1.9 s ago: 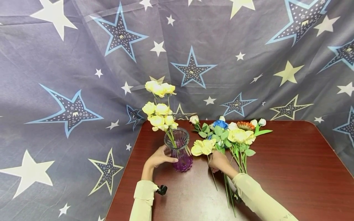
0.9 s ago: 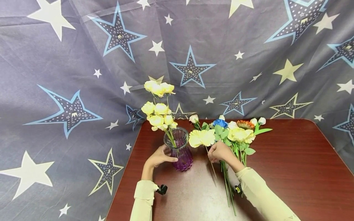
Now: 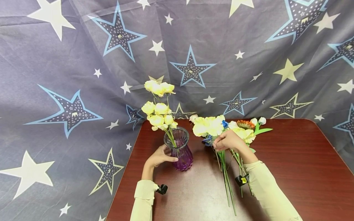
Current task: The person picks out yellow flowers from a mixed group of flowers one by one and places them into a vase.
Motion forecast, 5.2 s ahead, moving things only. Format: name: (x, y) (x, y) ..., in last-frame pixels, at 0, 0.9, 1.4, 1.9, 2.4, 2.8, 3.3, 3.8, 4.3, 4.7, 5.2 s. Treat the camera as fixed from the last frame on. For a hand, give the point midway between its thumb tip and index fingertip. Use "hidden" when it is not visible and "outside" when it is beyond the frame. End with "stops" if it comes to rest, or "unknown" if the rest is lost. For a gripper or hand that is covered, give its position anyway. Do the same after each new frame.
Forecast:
large yellow flower with stem: (209, 128) (211, 107) (207, 100) (200, 96) (193, 95) (189, 98) (186, 102) (185, 109) (186, 111) (187, 113) (189, 110)
right hand: (209, 146) (207, 128) (202, 122) (195, 119) (188, 118) (182, 118) (180, 121) (178, 123) (178, 126) stops

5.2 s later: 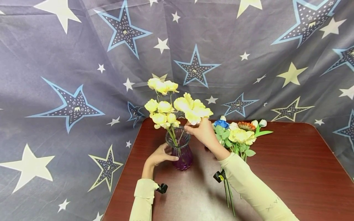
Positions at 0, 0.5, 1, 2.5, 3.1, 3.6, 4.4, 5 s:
large yellow flower with stem: (192, 110) (191, 113) (190, 113) (185, 116) (185, 117) (185, 119) (185, 121) (185, 123)
right hand: (181, 126) (183, 124) (183, 123) (181, 125) (187, 129) (191, 128) (191, 130) (190, 132)

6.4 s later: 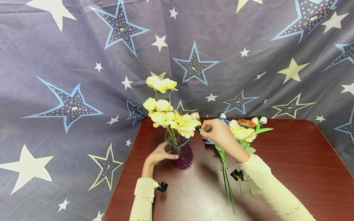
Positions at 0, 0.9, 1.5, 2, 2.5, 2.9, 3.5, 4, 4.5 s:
right hand: (197, 132) (221, 133) (231, 140) (235, 144) (237, 153) (238, 155) (236, 157) stops

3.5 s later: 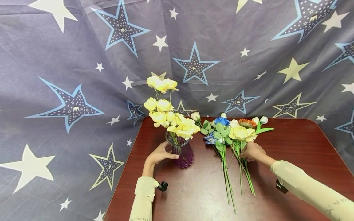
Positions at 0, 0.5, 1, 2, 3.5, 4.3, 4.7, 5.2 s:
large yellow flower with stem: (243, 133) (243, 133) (243, 133) (244, 134) (245, 129) (244, 120) (245, 115) (246, 110)
right hand: (237, 157) (236, 157) (235, 156) (236, 156) (237, 154) (238, 145) (238, 141) (239, 135)

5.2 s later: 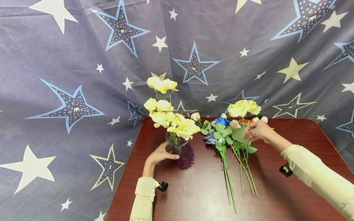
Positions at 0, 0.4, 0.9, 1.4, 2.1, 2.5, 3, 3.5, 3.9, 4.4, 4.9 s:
large yellow flower with stem: (244, 109) (243, 102) (244, 94) (245, 84) (240, 75) (238, 73) (243, 69) (233, 68) (221, 71) (209, 75) (195, 82)
right hand: (239, 135) (239, 129) (239, 121) (237, 114) (229, 107) (225, 105) (221, 101) (211, 102) (202, 104) (193, 108) (184, 113)

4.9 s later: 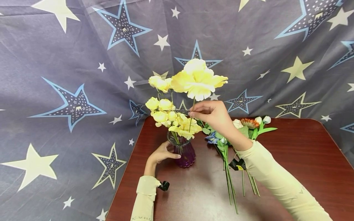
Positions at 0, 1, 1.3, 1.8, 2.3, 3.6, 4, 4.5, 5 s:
large yellow flower with stem: (197, 81) (181, 96) (177, 100) (174, 105) (173, 111) (173, 119) (170, 125) stops
right hand: (186, 113) (177, 121) (176, 122) (175, 125) (174, 128) (174, 136) stops

